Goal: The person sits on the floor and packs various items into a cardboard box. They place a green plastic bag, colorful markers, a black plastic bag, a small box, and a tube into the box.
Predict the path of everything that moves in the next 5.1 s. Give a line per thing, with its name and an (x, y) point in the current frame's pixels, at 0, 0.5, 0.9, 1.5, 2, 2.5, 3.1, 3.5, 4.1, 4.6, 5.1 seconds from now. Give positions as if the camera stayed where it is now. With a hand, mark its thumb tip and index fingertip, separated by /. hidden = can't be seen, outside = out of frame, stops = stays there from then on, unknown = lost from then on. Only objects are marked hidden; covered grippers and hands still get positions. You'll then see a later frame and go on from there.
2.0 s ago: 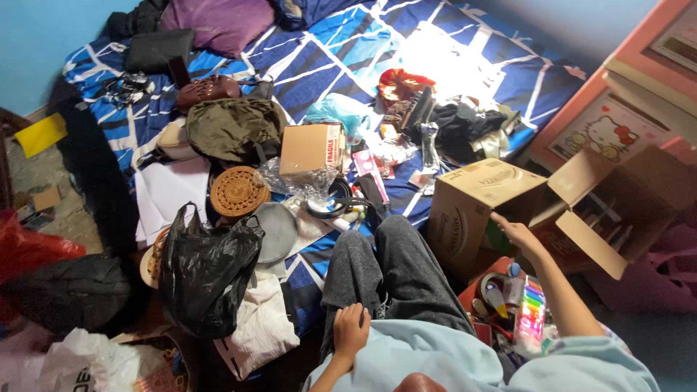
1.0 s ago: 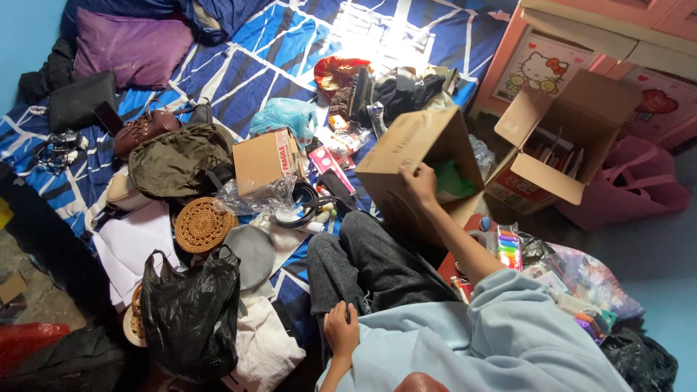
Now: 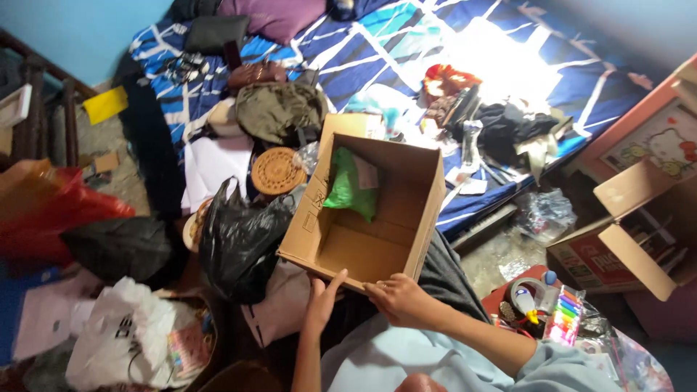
open brown cardboard box: (365, 212) (339, 218) (305, 238) (314, 249) (319, 249) (329, 256) (322, 253) stops
green plastic parcel with white label: (351, 183) (324, 191) (313, 205) (330, 218) (325, 221) (335, 229) (332, 228) (325, 237) (324, 258) (327, 262) (333, 266)
left hand: (341, 273)/(328, 264) (320, 281)/(306, 273) (251, 267)/(234, 253) (260, 273)/(246, 257) (265, 268)/(247, 254) (277, 286)/(262, 270) (274, 268)/(254, 251) (340, 250)/(315, 213) (318, 251)/(312, 246) (311, 255)/(295, 242) (335, 274)/(329, 239)
right hand: (373, 304)/(365, 286) (375, 153)/(389, 149) (377, 213)/(382, 214) (368, 229)/(376, 234) (337, 222)/(334, 201) (342, 238)/(337, 208) (338, 225)/(335, 201) (331, 239)/(318, 223) (342, 263)/(320, 235) (343, 268)/(329, 242) (345, 255)/(335, 236)

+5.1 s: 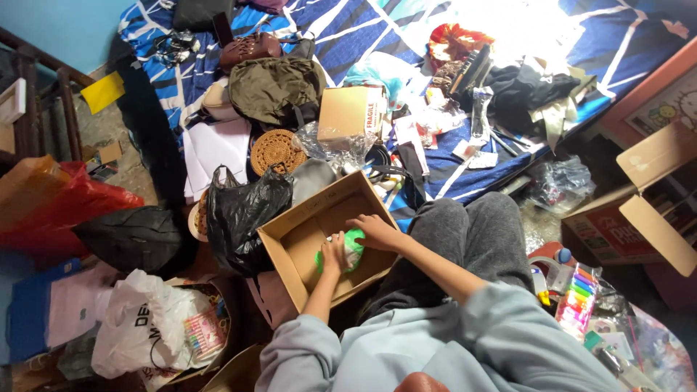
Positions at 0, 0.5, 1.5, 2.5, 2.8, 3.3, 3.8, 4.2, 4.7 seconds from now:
green plastic parcel with white label: (346, 250) (349, 196) (355, 213) stops
bundle of rainbow marker packs: hidden outside outside outside outside (422, 255) (353, 254) (378, 249) (381, 259)
left hand: (349, 260)/(340, 225) (357, 215)/(340, 190) (369, 233)/(367, 195) (404, 231)/(387, 201) (478, 254)/(473, 227) (427, 280)/(395, 235) (356, 275)/(337, 236) (374, 273)/(363, 236) (387, 257)/(369, 254)
right hand: (357, 243)/(345, 224) (513, 313)/(506, 306) (656, 388)/outside (649, 366)/(681, 360) outside (439, 245)/(453, 224) (466, 228)/(473, 214) (472, 239)/(476, 230) (477, 239)/(480, 231)

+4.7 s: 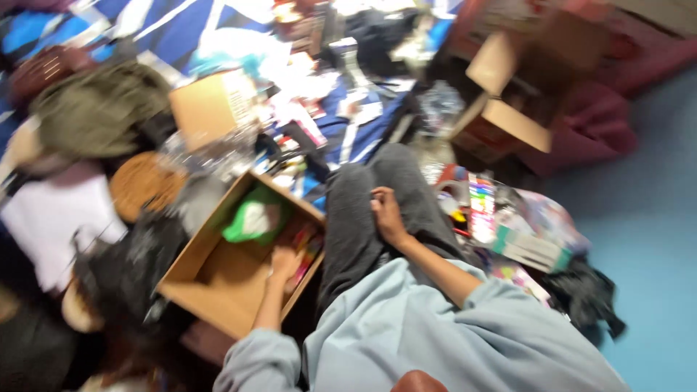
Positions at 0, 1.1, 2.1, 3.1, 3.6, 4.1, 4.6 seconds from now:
slim rainbow marker pack: (481, 207) (503, 170) (284, 243) (289, 235) (291, 239) (288, 236) (284, 233)
left hand: (310, 246)/(293, 252) (287, 226)/(293, 219) (292, 247)/(276, 230) (308, 271)/(282, 232) (306, 263)/(280, 236) (274, 241)/(258, 254) (261, 243)/(263, 264)
right hand: (373, 199)/(374, 190) (507, 159)/(545, 142) (330, 232)/(325, 221) (329, 231)/(327, 221) (332, 233)/(327, 225) stops

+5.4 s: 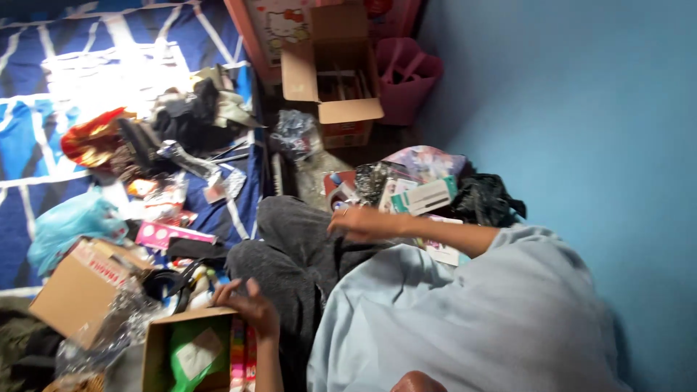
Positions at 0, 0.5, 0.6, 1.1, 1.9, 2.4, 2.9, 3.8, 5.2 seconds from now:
small black plastic bag: (487, 199) (482, 198) (482, 198) (492, 184) (328, 275) (329, 288) (319, 296) (315, 282) (314, 288)
bunch of pastel hair clip cards: (444, 245) (444, 245) (444, 245) (444, 245) (444, 245) (444, 245) (444, 245) (444, 245) (445, 230)
left hand: (250, 281)/(236, 284) (379, 230)/(383, 221) (380, 232)/(385, 223) (372, 231)/(375, 223) (324, 302)/(307, 305) (332, 327)/(316, 321) (326, 336)/(301, 345) (315, 332)/(312, 316) (330, 348)/(315, 329)
right hand: (349, 238)/(331, 232) (479, 215)/(488, 189) (478, 230)/(493, 187) (510, 181)/(510, 177) (400, 269)/(387, 272) (349, 303)/(336, 293) (336, 289)/(331, 277) (443, 250)/(468, 239) (455, 241)/(448, 210)

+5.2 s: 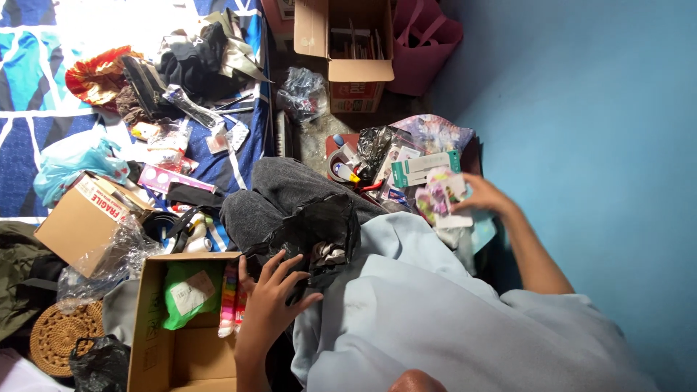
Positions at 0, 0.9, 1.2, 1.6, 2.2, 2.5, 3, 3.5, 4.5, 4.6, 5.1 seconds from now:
small black plastic bag: (308, 240) (250, 253) (250, 253) (250, 253) (250, 253) (250, 253) (290, 248) (275, 250) (280, 229) (273, 231) (286, 228)
bunch of pastel hair clip cards: (444, 199) (282, 191) (288, 199) (279, 194) (288, 203) (300, 232) (289, 239) (287, 239) (285, 231) stops
small clear plastic bag: hidden (316, 255) (305, 261) (291, 252) (265, 316) (267, 300) (270, 299) (267, 312) (278, 280) (274, 259) (293, 270)
left hand: (319, 297)/(306, 278) (295, 240)/(294, 228) (273, 252)/(268, 228) (270, 255)/(256, 242) (235, 278)/(242, 273) (247, 270)/(251, 262) (213, 280)/(233, 286) (195, 300)/(218, 306) (241, 274)/(254, 259) (227, 277)/(226, 259) (259, 273)/(233, 262)
right hand: (452, 213)/(450, 182) (314, 180)/(301, 158) (326, 193)/(310, 173) (319, 215)/(306, 190) (330, 212)/(316, 194) (326, 230)/(310, 226) (312, 225)/(299, 228) (308, 230)/(309, 217) (284, 288)/(259, 267) (284, 260)/(268, 227) (306, 267)/(294, 265)

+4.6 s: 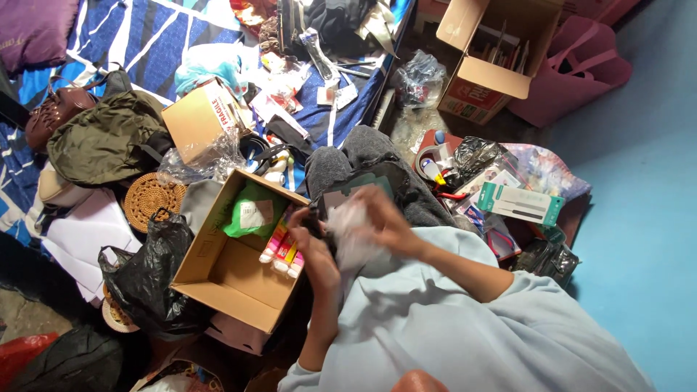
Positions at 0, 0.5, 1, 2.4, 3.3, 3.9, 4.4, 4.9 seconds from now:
small black plastic bag: (354, 205) (370, 209) (378, 214) (375, 222) (363, 221) stops
dark pink carded accessory packet: (499, 240) (499, 240) (499, 240) (495, 239) (393, 206) (355, 219) (363, 225) (363, 225)
left hand: (301, 228)/(304, 211) (331, 238)/(314, 219) (357, 246)/(346, 212) (330, 230)/(327, 215) (333, 237)/(320, 215) (324, 244)/(310, 235) (311, 234)/(306, 230) (321, 232)/(320, 226)
right hand: (357, 237)/(355, 200) (363, 248)/(353, 241) (366, 254)/(364, 242) (481, 244)/(504, 231) (413, 234)/(404, 213) (366, 230)/(353, 222) (459, 195)/(450, 190) (451, 194)/(441, 182)

